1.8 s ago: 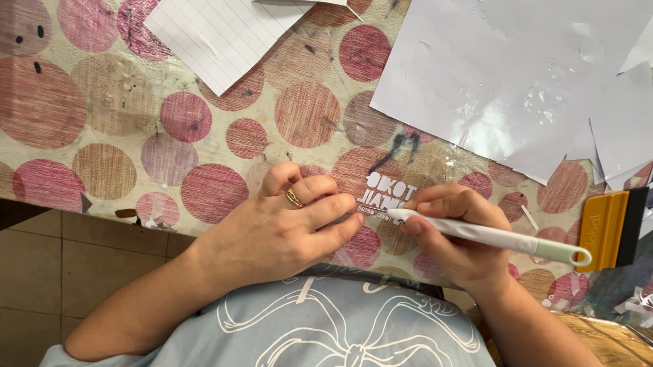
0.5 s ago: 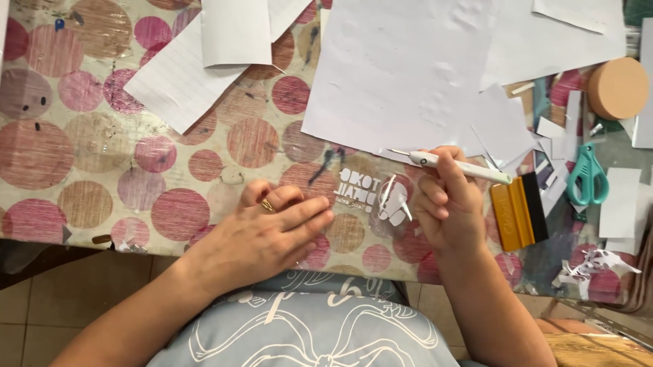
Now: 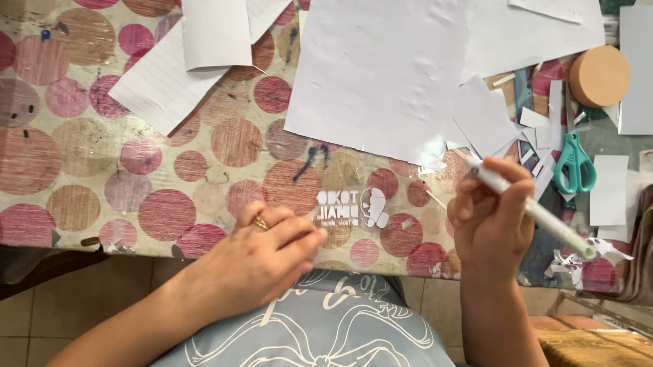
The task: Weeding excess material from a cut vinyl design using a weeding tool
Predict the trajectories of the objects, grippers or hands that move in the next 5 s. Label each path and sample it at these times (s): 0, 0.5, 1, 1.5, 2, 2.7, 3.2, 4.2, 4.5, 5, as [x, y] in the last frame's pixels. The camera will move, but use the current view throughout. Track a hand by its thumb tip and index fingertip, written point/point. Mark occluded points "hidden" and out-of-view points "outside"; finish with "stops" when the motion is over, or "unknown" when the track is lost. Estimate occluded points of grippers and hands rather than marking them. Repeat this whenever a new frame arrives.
white and green weeding tool: [525, 206] [414, 263] [399, 245] [390, 228] [449, 209] [458, 145] [426, 143] [408, 129] [408, 129] [410, 137]
white vinyl design on clear backing: [350, 208] [351, 209] [348, 228] [338, 213] [331, 214] [331, 209] [325, 203] stops
left hand: [308, 266]/[322, 234] [317, 280]/[335, 253] [310, 254]/[331, 227] [314, 205]/[332, 190] [312, 202]/[320, 186] [319, 177]/[307, 186] [315, 170]/[300, 183] [314, 165]/[303, 181] [310, 163]/[303, 181] [309, 165]/[299, 184]
right hand: [527, 189]/[488, 167] [387, 240]/[396, 222] [376, 223]/[382, 211] [367, 215]/[371, 200] [422, 202]/[413, 165] [380, 166]/[390, 169] [355, 166]/[366, 166] [346, 161]/[362, 162] stops

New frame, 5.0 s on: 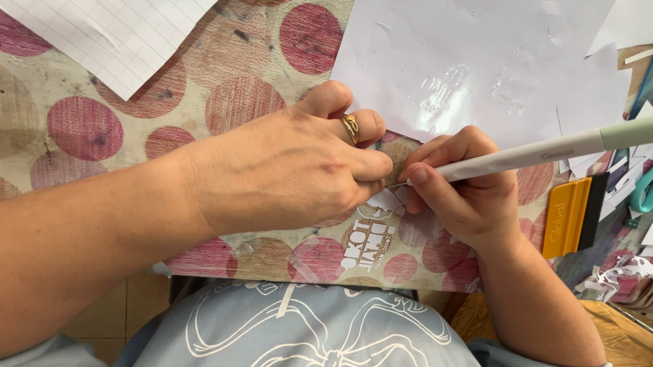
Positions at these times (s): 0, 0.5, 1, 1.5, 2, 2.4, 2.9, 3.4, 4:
white and green weeding tool: [525, 156] [526, 156] [525, 154] [527, 156] [524, 159] [526, 152] [627, 193] [581, 312] outside
white vinyl design on clear backing: [369, 230] [369, 230] [367, 229] [369, 229] [369, 230] [368, 229] [373, 233] [410, 233] [395, 220]
left hand: [356, 167]/[336, 192] [358, 169]/[339, 191] [356, 167]/[338, 190] [355, 166]/[336, 191] [354, 166]/[337, 191] [352, 168]/[329, 193] [359, 179]/[348, 179] [364, 218]/[399, 187] [345, 191]/[397, 164]
right hand: [414, 172]/[431, 175] [414, 172]/[433, 176] [414, 172]/[433, 176] [413, 172]/[431, 175] [412, 173]/[431, 177] [414, 174]/[436, 185] [541, 197]/[548, 211] [532, 277]/[536, 260] [621, 336]/[608, 326]

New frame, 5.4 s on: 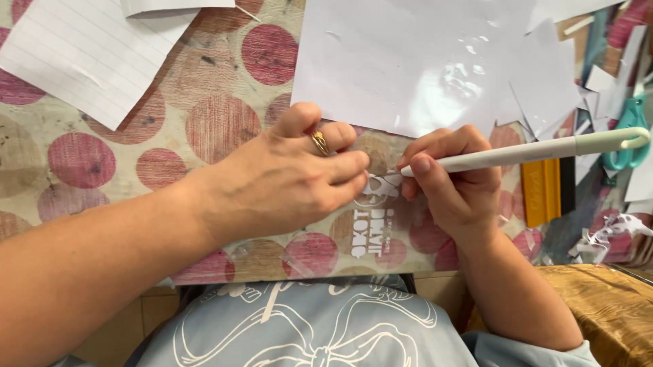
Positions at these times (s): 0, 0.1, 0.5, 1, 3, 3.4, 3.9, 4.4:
white and green weeding tool: [520, 154] [514, 153] [504, 156] [498, 146] [588, 203] [391, 252] [511, 297] [611, 303]
white vinyl design on clear backing: [372, 214] [372, 211] [370, 209] [371, 207] [373, 209] [375, 214] [380, 210] [380, 198]
left hand: [345, 173]/[347, 176] [341, 169]/[344, 176] [349, 162]/[348, 175] [352, 160]/[346, 174] [351, 164]/[338, 163] [357, 174]/[348, 174] [339, 175]/[360, 164] [341, 189]/[365, 153]
right hand: [420, 158]/[429, 165] [416, 155]/[427, 163] [411, 160]/[422, 163] [408, 156]/[422, 160] [506, 193]/[504, 188] [386, 199]/[387, 189] [480, 221]/[493, 210] [595, 255]/[597, 261]

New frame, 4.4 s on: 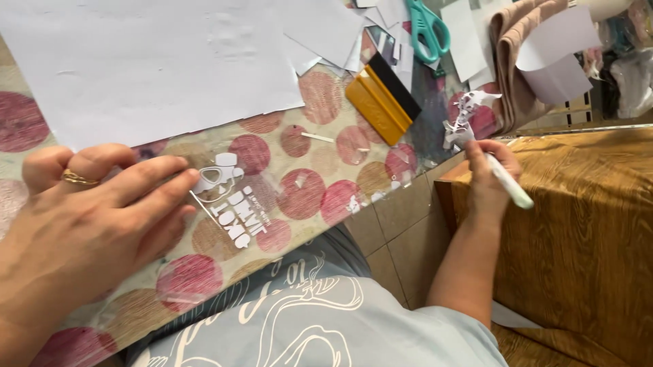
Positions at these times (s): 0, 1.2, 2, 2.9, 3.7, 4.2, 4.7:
white and green weeding tool: [502, 173] [474, 212] [488, 188] [302, 117] [305, 129] [294, 114] [290, 110]
white vinyl design on clear backing: [229, 200] [229, 204] [224, 207] [212, 209] [207, 207] [202, 207] [201, 207]
left hand: [179, 213]/[187, 168] [196, 208]/[193, 169] [188, 212]/[189, 173] [191, 218]/[184, 170] [169, 205]/[187, 200] [166, 200]/[182, 197] [165, 200]/[181, 197]
right hand: [471, 142]/[476, 145] [478, 165]/[488, 158] [455, 151]/[473, 144] [232, 154]/[252, 150] [233, 168]/[245, 165] [227, 161]/[246, 161] [227, 158]/[246, 157]

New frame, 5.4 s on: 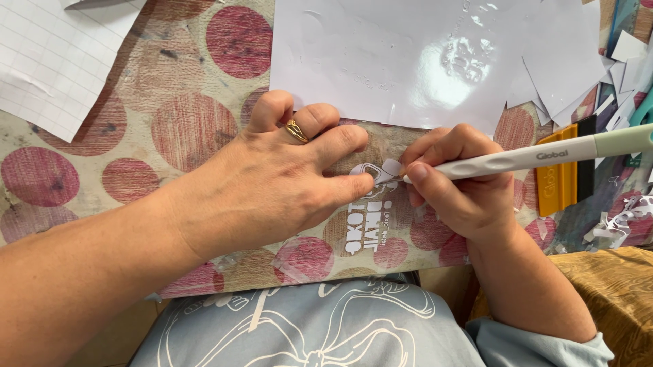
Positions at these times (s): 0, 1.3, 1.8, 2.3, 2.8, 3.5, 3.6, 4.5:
white and green weeding tool: [525, 158] [525, 160] [526, 160] [527, 160] [528, 159] [539, 142] [543, 138] [651, 319]
white vinyl design on clear backing: [368, 206] [369, 206] [369, 206] [368, 206] [370, 205] [372, 205] [374, 206] [375, 195]
left hand: [338, 180]/[353, 188] [342, 180]/[357, 187] [341, 180]/[356, 187] [342, 179]/[356, 188] [346, 180]/[358, 186] [347, 183]/[359, 185] [349, 183]/[358, 186] [338, 198]/[360, 163]
right hand: [411, 167]/[429, 176] [409, 169]/[428, 179] [409, 166]/[428, 175] [412, 166]/[431, 174] [410, 165]/[430, 175] [426, 164]/[443, 169] [437, 161]/[451, 168] [651, 279]/[650, 285]

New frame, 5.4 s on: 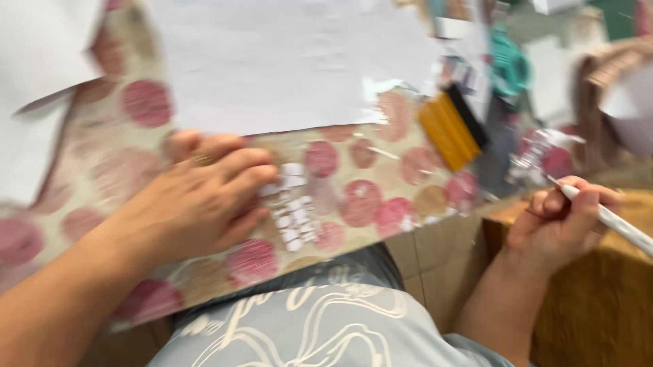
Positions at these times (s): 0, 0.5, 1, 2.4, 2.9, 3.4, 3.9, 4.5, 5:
white and green weeding tool: [607, 216] [404, 132] [375, 119] [371, 145] [366, 136] stops
white vinyl design on clear backing: [294, 206] [279, 206] [250, 221] [259, 203] stops
left hand: [266, 214]/[275, 176] [257, 205]/[271, 186] [237, 205]/[263, 199] [246, 217]/[270, 202] [243, 218]/[272, 201] [245, 218]/[272, 199] [245, 217]/[272, 199] [245, 223]/[273, 200] [246, 223]/[274, 201]
right hand: [591, 191]/[583, 197] [325, 158]/[338, 152] [309, 152]/[324, 150] [301, 174]/[315, 169] stops

